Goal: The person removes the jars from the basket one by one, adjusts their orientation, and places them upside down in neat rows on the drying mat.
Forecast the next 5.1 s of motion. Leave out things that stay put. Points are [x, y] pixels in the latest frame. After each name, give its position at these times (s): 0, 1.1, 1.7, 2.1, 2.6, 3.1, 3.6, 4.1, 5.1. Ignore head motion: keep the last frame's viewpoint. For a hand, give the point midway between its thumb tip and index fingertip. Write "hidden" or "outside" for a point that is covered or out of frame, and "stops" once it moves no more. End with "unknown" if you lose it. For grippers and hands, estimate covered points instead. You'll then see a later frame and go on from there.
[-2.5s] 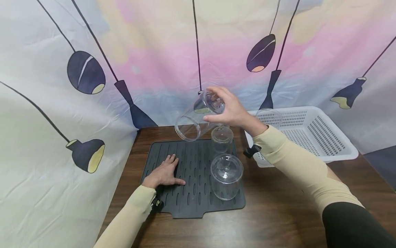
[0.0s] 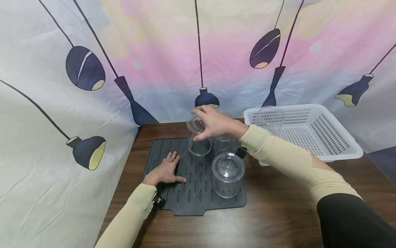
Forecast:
clear plastic jar: [199, 136] [199, 141] [200, 142] [201, 143] stops
right hand: [187, 124] [185, 133] [186, 134] [187, 135] [188, 138] [188, 139] [187, 137] [189, 131] [212, 110]

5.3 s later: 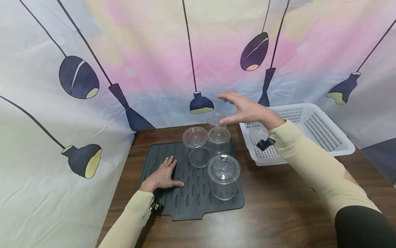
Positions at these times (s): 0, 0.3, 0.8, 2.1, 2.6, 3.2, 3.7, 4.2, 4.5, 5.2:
right hand: [214, 109] [224, 103] [243, 98] [268, 105] [266, 105] [267, 106] [265, 114] [266, 118] [267, 120] [264, 122]

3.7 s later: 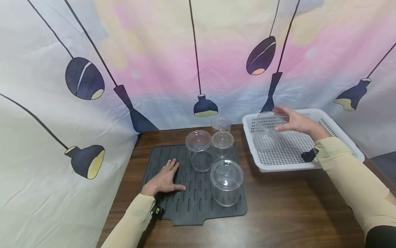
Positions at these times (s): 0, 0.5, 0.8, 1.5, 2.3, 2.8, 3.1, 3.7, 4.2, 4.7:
large clear plastic jar: [268, 132] [268, 132] [268, 131] [268, 131] [271, 132] [277, 130] [277, 130] [280, 125] [281, 121] [282, 116]
right hand: [271, 118] [272, 122] [272, 124] [269, 126] [270, 126] [272, 122] [272, 121] [272, 117] [273, 113] [274, 108]

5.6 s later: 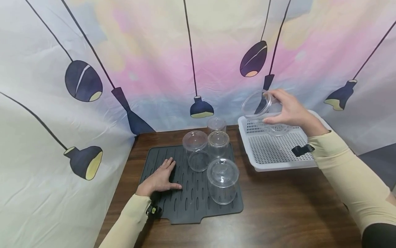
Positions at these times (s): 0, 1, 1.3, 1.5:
large clear plastic jar: [267, 113] [255, 113] [249, 114] [248, 115]
left hand: [173, 174] [171, 144] [179, 135] [183, 132]
right hand: [260, 107] [250, 112] [246, 115] [245, 117]

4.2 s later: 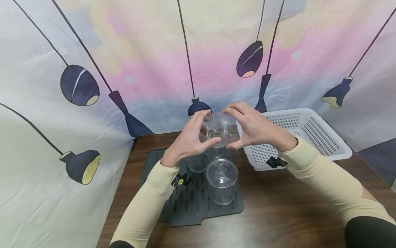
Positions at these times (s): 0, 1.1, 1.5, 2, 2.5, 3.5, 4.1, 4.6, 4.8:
right hand: [221, 130] [221, 129] [231, 121] [240, 117] [243, 116] [247, 114] stops

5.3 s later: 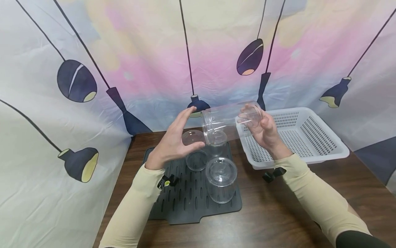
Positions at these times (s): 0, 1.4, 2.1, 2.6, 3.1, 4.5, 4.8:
large clear plastic jar: [231, 123] [211, 138] [203, 144] [200, 150] [196, 153] [189, 172] [190, 173]
left hand: [195, 126] [165, 158] [165, 165] [166, 169] stops
right hand: [248, 114] [230, 121] [214, 128] [204, 135] [195, 141] [179, 164] [179, 166]

